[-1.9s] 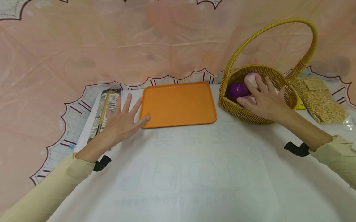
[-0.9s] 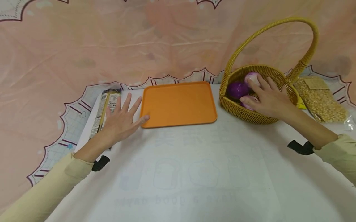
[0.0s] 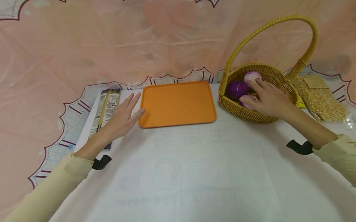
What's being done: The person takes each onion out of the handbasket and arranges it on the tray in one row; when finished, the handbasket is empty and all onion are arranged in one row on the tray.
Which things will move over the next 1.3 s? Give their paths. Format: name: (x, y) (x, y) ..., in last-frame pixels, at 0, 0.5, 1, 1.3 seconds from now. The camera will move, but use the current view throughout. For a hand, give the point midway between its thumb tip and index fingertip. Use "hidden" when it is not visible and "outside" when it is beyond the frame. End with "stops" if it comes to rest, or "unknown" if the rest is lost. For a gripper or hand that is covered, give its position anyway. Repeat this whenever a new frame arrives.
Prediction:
left hand: (140, 101) (133, 95) (136, 99) (138, 102)
right hand: (239, 89) (242, 85) (248, 73) (245, 63)

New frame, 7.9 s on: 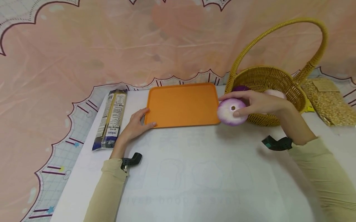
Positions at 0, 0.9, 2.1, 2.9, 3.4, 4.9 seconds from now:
pale purple and white onion: (233, 112) (208, 113) (167, 87) (154, 88) stops
right hand: (223, 108) (201, 106) (159, 82) (147, 88) stops

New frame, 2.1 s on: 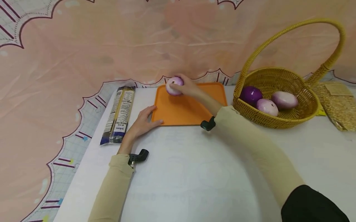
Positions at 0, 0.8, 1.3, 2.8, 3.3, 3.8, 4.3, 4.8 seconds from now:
pale purple and white onion: (175, 86) (162, 87) stops
right hand: (168, 80) (156, 85) (158, 84) (158, 85) (167, 94) (204, 102) (223, 96) (245, 90)

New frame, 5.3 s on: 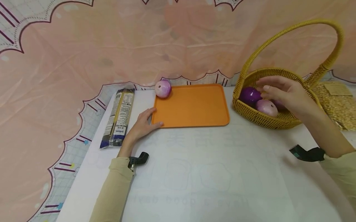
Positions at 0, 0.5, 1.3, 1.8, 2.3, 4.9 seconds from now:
dark purple onion: (250, 96) (250, 96) (250, 96) (250, 96) (250, 96) (257, 85)
right hand: (257, 87) (260, 89) (251, 81) (247, 82) (245, 84) (245, 76)

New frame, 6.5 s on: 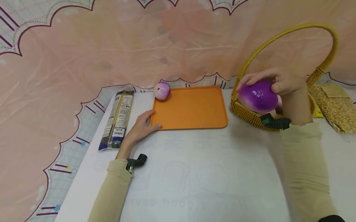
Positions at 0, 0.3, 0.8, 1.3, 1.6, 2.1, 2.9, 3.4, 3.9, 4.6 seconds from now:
dark purple onion: (258, 97) (244, 97) (207, 82) (186, 86) (182, 88) (180, 90) stops
right hand: (255, 86) (236, 86) (200, 73) (179, 78) (175, 81) (173, 84) stops

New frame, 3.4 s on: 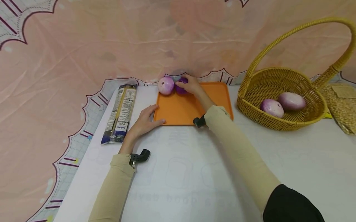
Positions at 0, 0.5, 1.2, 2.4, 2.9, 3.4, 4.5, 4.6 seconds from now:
right hand: (175, 80) (175, 79) (175, 78) (250, 83) (261, 89) (258, 93) (258, 95) (258, 97)

